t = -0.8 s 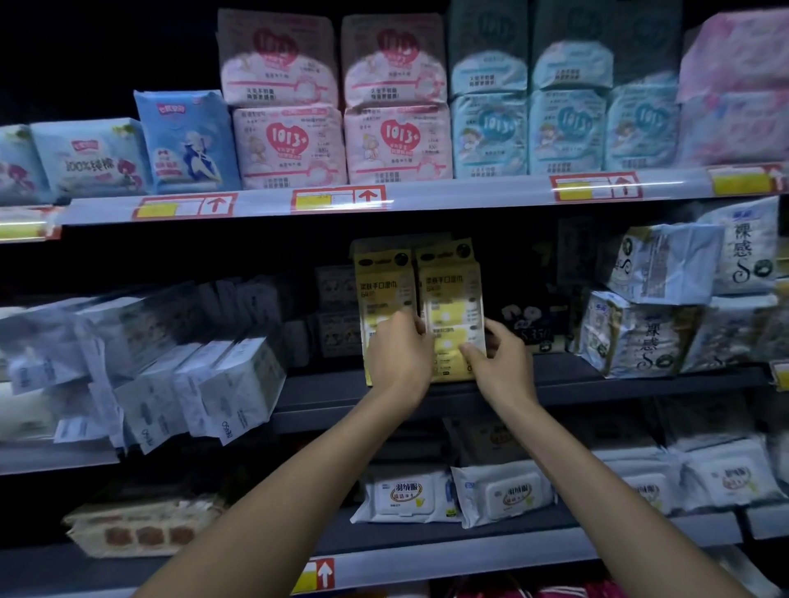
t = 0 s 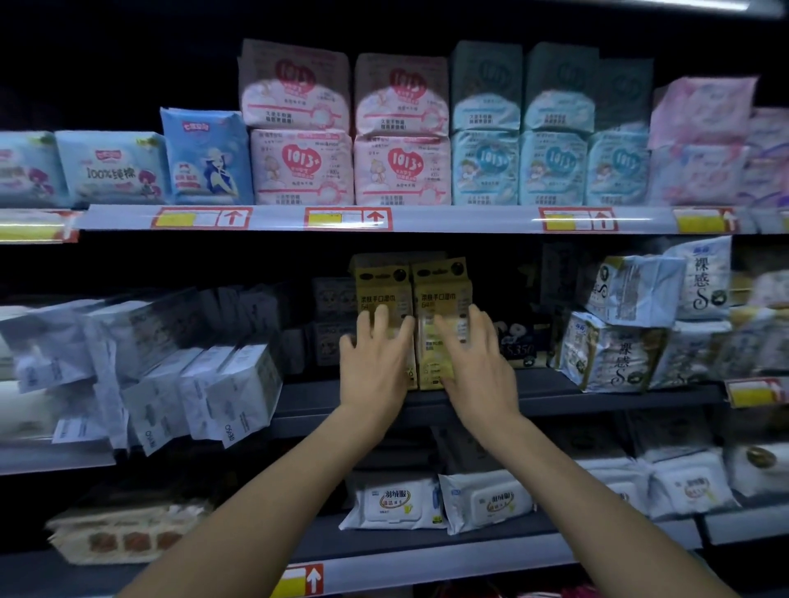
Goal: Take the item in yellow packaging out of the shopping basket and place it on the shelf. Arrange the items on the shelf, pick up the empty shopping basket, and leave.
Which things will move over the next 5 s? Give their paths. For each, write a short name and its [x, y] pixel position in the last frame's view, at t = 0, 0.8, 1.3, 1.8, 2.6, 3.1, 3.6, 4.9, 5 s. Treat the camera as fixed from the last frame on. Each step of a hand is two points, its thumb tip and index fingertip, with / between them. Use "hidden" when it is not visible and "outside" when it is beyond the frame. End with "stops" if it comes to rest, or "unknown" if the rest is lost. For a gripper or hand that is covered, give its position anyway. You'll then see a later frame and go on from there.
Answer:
white wet wipes pack: [25, 413] [25, 413] [11, 401] [30, 398] outside outside stops
left hand: [394, 369]/[404, 318] [277, 381]/[278, 343] outside outside outside [63, 531]/[51, 411] outside/[237, 515] outside outside
right hand: [454, 376]/[443, 316] [323, 376]/[311, 324] outside outside outside [86, 548]/[200, 385] outside/[412, 488] outside outside

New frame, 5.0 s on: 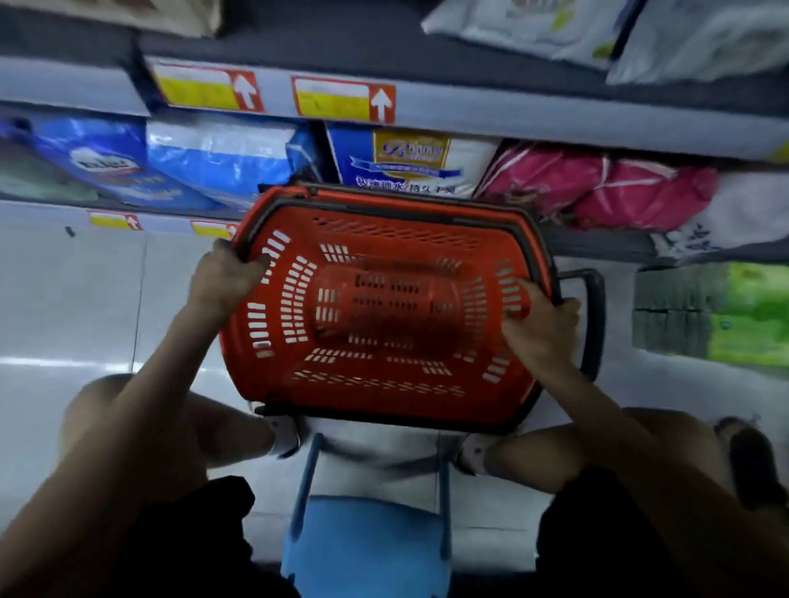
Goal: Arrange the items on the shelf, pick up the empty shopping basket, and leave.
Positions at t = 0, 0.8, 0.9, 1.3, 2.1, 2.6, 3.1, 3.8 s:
red shopping basket: [387, 308] outside outside hidden hidden hidden hidden outside
left hand: [268, 254]/[243, 263] outside outside unknown
right hand: [513, 309]/[517, 277] [121, 385]/[116, 268] outside unknown

